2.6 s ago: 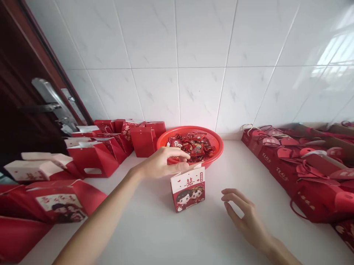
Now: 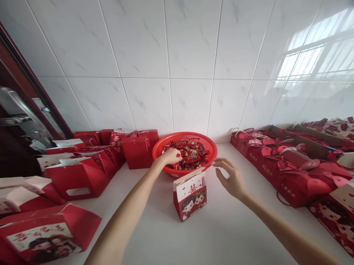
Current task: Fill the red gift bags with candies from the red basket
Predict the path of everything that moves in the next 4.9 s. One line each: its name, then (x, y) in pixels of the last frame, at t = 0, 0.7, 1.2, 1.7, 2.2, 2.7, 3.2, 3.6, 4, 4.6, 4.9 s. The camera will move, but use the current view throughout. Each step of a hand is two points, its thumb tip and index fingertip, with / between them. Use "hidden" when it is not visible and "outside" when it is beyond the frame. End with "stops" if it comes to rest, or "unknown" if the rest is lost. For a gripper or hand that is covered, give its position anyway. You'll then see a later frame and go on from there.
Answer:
left hand: (179, 159)/(179, 161) (178, 165)/(182, 164) (181, 161)/(180, 161) (178, 159)/(184, 150) (182, 152)/(182, 148) (193, 147)/(193, 142) (192, 143)/(193, 143) (185, 144)/(185, 148) (182, 147)/(184, 149) (179, 148)/(183, 149) (180, 157)/(183, 155)
right hand: (217, 168)/(212, 169) (189, 153)/(185, 150) (195, 156)/(193, 156) (194, 154)/(193, 154) (195, 150)/(193, 152) (190, 142)/(193, 147) (194, 139)/(192, 141) (198, 136)/(198, 140) stops

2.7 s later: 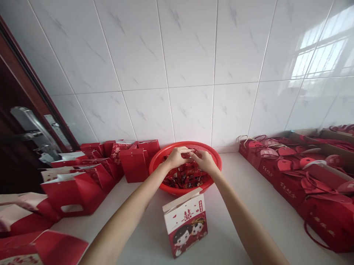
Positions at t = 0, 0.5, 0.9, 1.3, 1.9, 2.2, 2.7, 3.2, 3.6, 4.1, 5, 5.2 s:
left hand: (194, 159)/(195, 153) (193, 155)/(194, 154) (186, 155)/(186, 159) (183, 159)/(185, 161) (180, 159)/(185, 160) (181, 169)/(186, 167) (181, 170)/(186, 158) (183, 161)/(183, 164) (181, 154)/(184, 158) (184, 156)/(184, 157) (189, 164)/(193, 152) (189, 162)/(194, 154)
right hand: (190, 153)/(194, 160) (194, 151)/(192, 152) (198, 147)/(199, 151) (201, 147)/(202, 151) (201, 148)/(201, 151) (201, 148)/(200, 151) (201, 149)/(200, 151) (200, 148)/(200, 151) (201, 146)/(201, 150) (207, 145)/(205, 147) stops

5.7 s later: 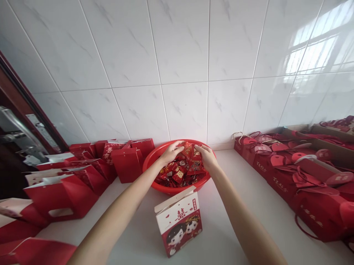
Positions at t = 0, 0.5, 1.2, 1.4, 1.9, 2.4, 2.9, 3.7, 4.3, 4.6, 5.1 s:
handful of red-wrapped candies: (194, 152) (194, 154) (194, 154) (193, 154) (193, 155) (193, 153) (186, 164) (208, 157) (206, 161) (195, 183) (189, 183)
left hand: (184, 147)/(187, 142) (178, 148)/(179, 150) (168, 182)/(172, 177) (168, 171)/(170, 166) (163, 168)/(163, 168) (165, 160)/(164, 156) (172, 170)/(170, 157) (162, 194)/(168, 193) (174, 197)/(184, 204) (181, 220)/(185, 194) (181, 223)/(189, 196)
right hand: (193, 145)/(194, 149) (192, 146)/(194, 152) (192, 146)/(194, 152) (191, 146)/(192, 151) (190, 147)/(192, 151) (192, 145)/(193, 150) (181, 158)/(184, 165) (200, 153)/(204, 152) (200, 164)/(203, 162) (193, 187)/(196, 187) (186, 194)/(191, 196)

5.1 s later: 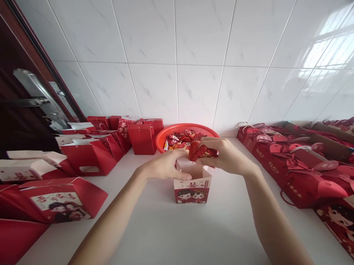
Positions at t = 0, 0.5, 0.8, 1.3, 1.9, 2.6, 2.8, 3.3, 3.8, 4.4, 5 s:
cream-topped red gift bag with cartoon couple: (192, 185) (192, 185) (192, 185) (192, 185) (192, 186) (193, 185) (193, 184) (189, 176) (196, 173) (195, 170) (197, 168)
handful of red-wrapped candies: (201, 151) (197, 157) (196, 165) (200, 165) (192, 169) hidden hidden hidden hidden hidden hidden
left hand: (193, 179)/(198, 163) (192, 180)/(194, 158) (192, 179)/(194, 158) (193, 179)/(198, 161) (191, 179)/(188, 169) (193, 179)/(197, 163) (193, 173)/(196, 163) (184, 159)/(192, 155) (184, 147)/(186, 130) (186, 148)/(187, 136) (186, 149)/(189, 144)
right hand: (198, 159)/(203, 161) (197, 163)/(201, 164) (196, 163)/(200, 165) (195, 154)/(194, 160) (195, 166)/(185, 171) (195, 161)/(187, 164) (199, 152)/(194, 155) (200, 162)/(194, 139) (201, 150)/(193, 142) (207, 148)/(196, 138) (209, 142)/(197, 141)

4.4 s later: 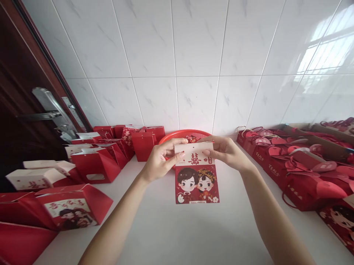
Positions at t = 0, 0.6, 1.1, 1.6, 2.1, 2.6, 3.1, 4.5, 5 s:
cream-topped red gift bag with cartoon couple: (196, 174) (198, 172) (199, 172) (266, 202) outside (318, 216) stops
red gift bag with wedding couple picture panel: (74, 208) (74, 208) (74, 208) (74, 208) (74, 208) (74, 208) (74, 208) (188, 193) (189, 197)
left hand: (186, 154)/(187, 142) (186, 154)/(190, 150) (187, 152)/(189, 140) (196, 164)/(198, 151) (199, 175)/(200, 172) (128, 171)/(136, 164) (57, 185)/(62, 187) (188, 155)/(190, 161) (186, 155)/(185, 153)
right hand: (205, 153)/(195, 144) (207, 148)/(196, 147) (210, 148)/(204, 152) (295, 195)/(299, 207) outside unknown

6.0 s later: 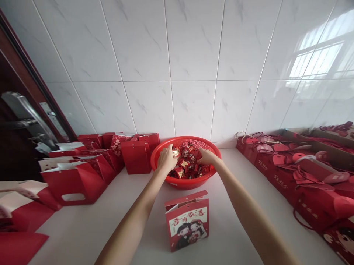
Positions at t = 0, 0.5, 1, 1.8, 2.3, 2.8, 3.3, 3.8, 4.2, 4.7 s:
handful of red and gold wrapped candies: hidden hidden hidden (184, 152) (186, 151) (182, 149) (183, 152) (184, 152) (183, 151) (177, 146)
left hand: (173, 156)/(173, 146) (179, 166)/(189, 162) (184, 168)/(186, 168) (185, 147)/(186, 155) (188, 154)/(186, 143) (183, 151)/(182, 149) (184, 152)/(183, 153) (185, 153)/(183, 154) (185, 152)/(184, 151) (180, 147)/(179, 147)
right hand: (198, 163)/(197, 157) (198, 168)/(195, 161) (197, 160)/(196, 160) (193, 151)/(191, 148) (190, 156)/(189, 152) (198, 156)/(197, 156) (196, 164)/(197, 161) (188, 162)/(196, 163) (191, 166)/(191, 158) (195, 156)/(193, 147)

